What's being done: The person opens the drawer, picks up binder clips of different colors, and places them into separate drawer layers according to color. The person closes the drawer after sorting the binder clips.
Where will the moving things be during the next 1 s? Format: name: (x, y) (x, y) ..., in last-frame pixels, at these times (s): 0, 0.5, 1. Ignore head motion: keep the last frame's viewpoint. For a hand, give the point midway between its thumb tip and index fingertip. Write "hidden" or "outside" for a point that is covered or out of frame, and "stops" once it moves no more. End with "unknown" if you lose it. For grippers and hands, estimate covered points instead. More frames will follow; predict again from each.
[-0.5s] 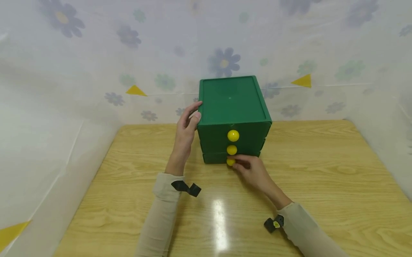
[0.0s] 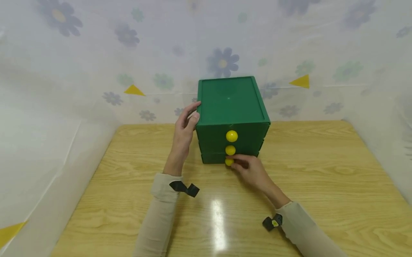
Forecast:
right hand: (231, 163) (231, 164) (248, 158)

